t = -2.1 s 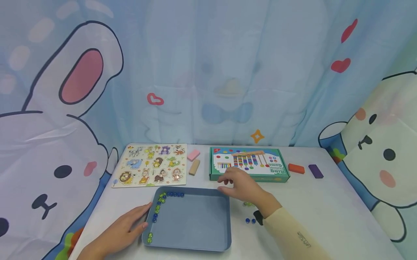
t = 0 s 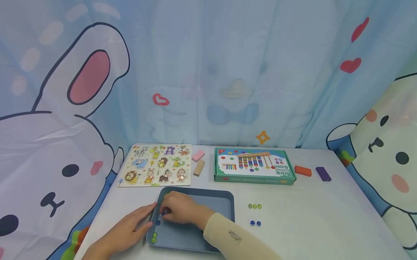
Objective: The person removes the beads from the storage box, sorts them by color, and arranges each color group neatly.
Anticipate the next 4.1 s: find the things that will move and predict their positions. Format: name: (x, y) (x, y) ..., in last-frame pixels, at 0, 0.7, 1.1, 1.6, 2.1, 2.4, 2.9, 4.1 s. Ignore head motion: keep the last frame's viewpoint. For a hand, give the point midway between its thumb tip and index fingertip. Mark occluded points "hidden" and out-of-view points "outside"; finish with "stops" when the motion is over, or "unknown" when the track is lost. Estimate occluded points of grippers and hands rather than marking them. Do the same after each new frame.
blue glass bead: (161, 215) (188, 196) (213, 191) (246, 197) (265, 217) (266, 222) (264, 224) hidden
right hand: (168, 217) (193, 199) (217, 194) (250, 200) (268, 219) (269, 226) (268, 226) (198, 199)

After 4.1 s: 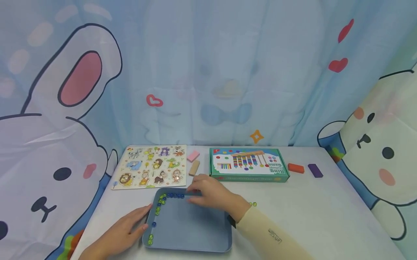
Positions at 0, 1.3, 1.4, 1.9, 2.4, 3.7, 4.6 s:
blue glass bead: (154, 224) hidden hidden hidden (161, 207) (253, 196) (266, 221)
right hand: (194, 199) (159, 229) (160, 229) (160, 229) (168, 209) (258, 200) (271, 223)

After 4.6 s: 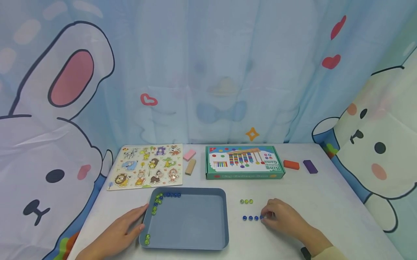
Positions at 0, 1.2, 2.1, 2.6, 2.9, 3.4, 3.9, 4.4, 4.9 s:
green glass bead: (148, 236) (148, 236) (148, 236) (148, 236) (149, 238) (151, 237) (167, 204) (204, 185) (236, 186)
right hand: (267, 220) (217, 190) (159, 229) (157, 237) (156, 241) (158, 239) (171, 207) (208, 188) (241, 188)

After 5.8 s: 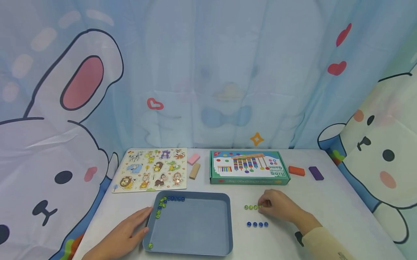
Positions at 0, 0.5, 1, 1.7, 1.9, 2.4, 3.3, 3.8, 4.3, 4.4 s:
green glass bead: (150, 246) (150, 246) (150, 246) (150, 246) (150, 246) (150, 246) (158, 244) (175, 212) (207, 194) (215, 193)
right hand: (264, 209) (264, 207) (248, 193) (177, 218) (167, 229) (160, 245) (164, 244) (180, 214) (212, 197) (220, 195)

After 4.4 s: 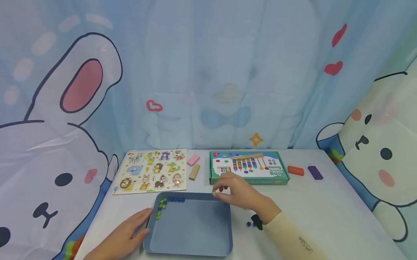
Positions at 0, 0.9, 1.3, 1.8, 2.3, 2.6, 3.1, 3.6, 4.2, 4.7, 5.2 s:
green glass bead: (214, 193) (264, 201) (266, 206) stops
right hand: (220, 195) (268, 203) (270, 208) (271, 206) (265, 195) (241, 192) (194, 198) (188, 197) (166, 211) (163, 216) (164, 222)

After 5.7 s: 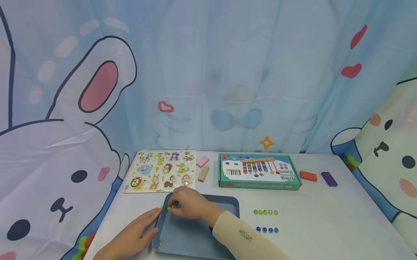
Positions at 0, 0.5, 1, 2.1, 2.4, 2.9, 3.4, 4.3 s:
green glass bead: (169, 209) (192, 195) (231, 188) (282, 211) stops
right hand: (175, 211) (198, 197) (237, 191) (287, 213) (287, 214) (281, 202) (237, 194) (174, 227)

